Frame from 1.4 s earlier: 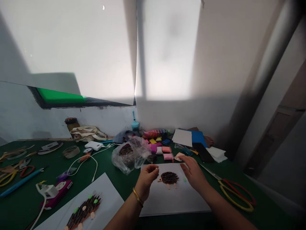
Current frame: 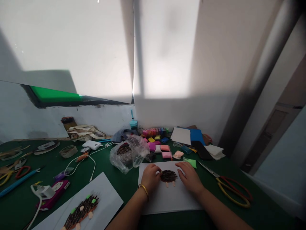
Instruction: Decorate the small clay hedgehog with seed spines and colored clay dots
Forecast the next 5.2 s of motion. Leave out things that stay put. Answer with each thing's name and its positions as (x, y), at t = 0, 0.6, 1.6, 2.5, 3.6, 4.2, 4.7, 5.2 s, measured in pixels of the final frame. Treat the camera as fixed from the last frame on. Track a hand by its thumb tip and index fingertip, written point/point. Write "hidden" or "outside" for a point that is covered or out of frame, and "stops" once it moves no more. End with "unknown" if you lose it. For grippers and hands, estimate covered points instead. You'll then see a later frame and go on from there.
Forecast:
left hand: (161, 173)/(162, 173) (160, 174)/(161, 173) (158, 175)/(161, 174) (151, 166)/(153, 164) (164, 166)/(179, 163) unknown
right hand: (179, 170)/(175, 165) (175, 174)/(169, 168) (168, 177)/(162, 173) (185, 180)/(183, 178) (165, 192)/(162, 162) (170, 181)/(168, 160) (173, 180)/(169, 170) (172, 182)/(169, 174)

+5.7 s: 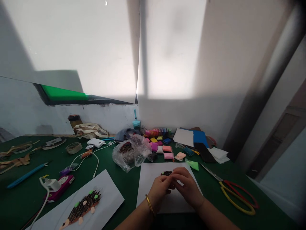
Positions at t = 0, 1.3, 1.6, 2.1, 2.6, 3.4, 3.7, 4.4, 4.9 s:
left hand: (171, 174)/(175, 180) (152, 165)/(155, 166) (152, 165)/(155, 166) (152, 165)/(155, 166) (152, 165)/(155, 167) (152, 165)/(155, 166) (152, 165)/(155, 167) (152, 165)/(155, 166) (168, 171)/(166, 169)
right hand: (174, 180)/(171, 177) (174, 173)/(171, 173) (173, 173)/(171, 173) (175, 173)/(172, 173) (174, 173)/(172, 174) (176, 173)/(173, 173) (182, 165)/(180, 165) (175, 160)/(175, 160) (167, 176)/(167, 174)

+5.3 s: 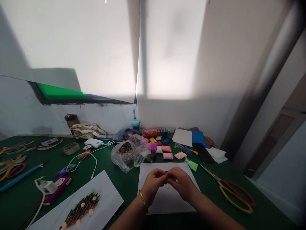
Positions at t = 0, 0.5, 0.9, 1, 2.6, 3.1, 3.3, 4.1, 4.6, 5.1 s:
small peach clay dot: (166, 172) (163, 170) (160, 168) (161, 167) hidden hidden hidden hidden (175, 174) (173, 176)
left hand: (168, 175)/(167, 176) (166, 176)/(168, 174) (161, 169)/(160, 169) (161, 168)/(161, 168) (171, 173)/(184, 174) (174, 179)/(174, 182) (168, 172)/(170, 178) (151, 165)/(154, 167) stops
right hand: (167, 179)/(167, 181) (174, 178)/(172, 179) (183, 166)/(181, 166) (184, 168)/(181, 166) (164, 192)/(158, 164) (173, 176)/(169, 164) (174, 177)/(170, 170) (180, 168)/(178, 167) (177, 175)/(174, 174) (174, 177)/(172, 177)

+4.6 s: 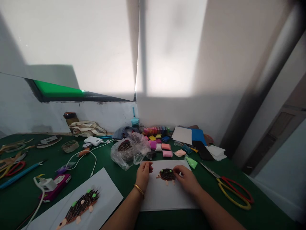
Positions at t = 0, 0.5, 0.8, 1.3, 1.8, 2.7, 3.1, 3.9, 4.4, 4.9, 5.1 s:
left hand: (149, 162)/(152, 164) (150, 162)/(153, 164) (150, 162)/(153, 164) (150, 162)/(153, 164) (150, 162)/(153, 164) (150, 162)/(153, 164) (151, 163)/(153, 164) (156, 171)/(161, 167) (153, 169)/(157, 167) (169, 175)/(168, 175) (171, 177)/(171, 180)
right hand: (176, 173)/(173, 171) (174, 174)/(171, 175) (173, 174)/(170, 174) (174, 175)/(170, 172) (173, 175)/(172, 176) (173, 174)/(172, 176) (173, 174)/(172, 176) (181, 168)/(175, 167) (183, 168)/(183, 168) (171, 178)/(169, 176) (170, 180)/(168, 178)

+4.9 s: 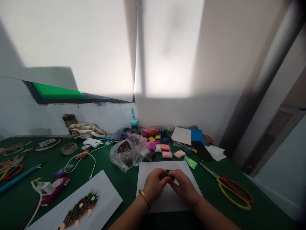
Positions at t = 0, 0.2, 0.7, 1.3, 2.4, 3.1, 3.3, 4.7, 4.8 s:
green clay packet: (191, 163) (191, 163) (191, 163) (191, 163) hidden (173, 170) (172, 167) (188, 160) (188, 161)
left hand: (168, 177)/(167, 176) (171, 178)/(170, 181) (170, 180)/(168, 182) (170, 182)/(167, 183) (154, 166)/(156, 171) (166, 168)/(169, 166) (169, 167)/(172, 162) (164, 158)/(163, 159) (163, 159)/(163, 161)
right hand: (170, 180)/(169, 178) (169, 181)/(167, 179) (170, 181)/(168, 183) (169, 182)/(167, 183) (183, 162)/(181, 156) (174, 173)/(170, 164) (174, 170)/(170, 164) (190, 163)/(190, 156) (191, 164)/(190, 156)

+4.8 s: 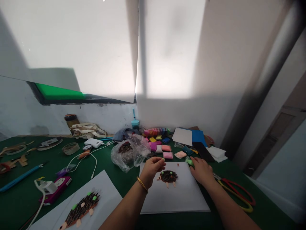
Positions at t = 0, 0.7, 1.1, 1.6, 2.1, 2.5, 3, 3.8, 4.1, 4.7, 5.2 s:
left hand: (164, 160)/(164, 162) (164, 164)/(163, 167) (167, 165)/(167, 170) (168, 167)/(171, 172) (163, 163)/(171, 169) (169, 164)/(169, 163) (166, 158)/(178, 161) (155, 154)/(173, 155) (152, 150)/(168, 153) (144, 156)/(152, 156) (142, 162)/(147, 163)
right hand: (192, 165)/(191, 157) (180, 164)/(178, 165) (168, 172)/(166, 169) (170, 168)/(167, 167) (171, 167)/(170, 168) (170, 166)/(168, 166) (166, 177)/(167, 154) (165, 182)/(163, 159) (173, 169)/(165, 165) (179, 167)/(178, 168) (181, 168)/(179, 168)

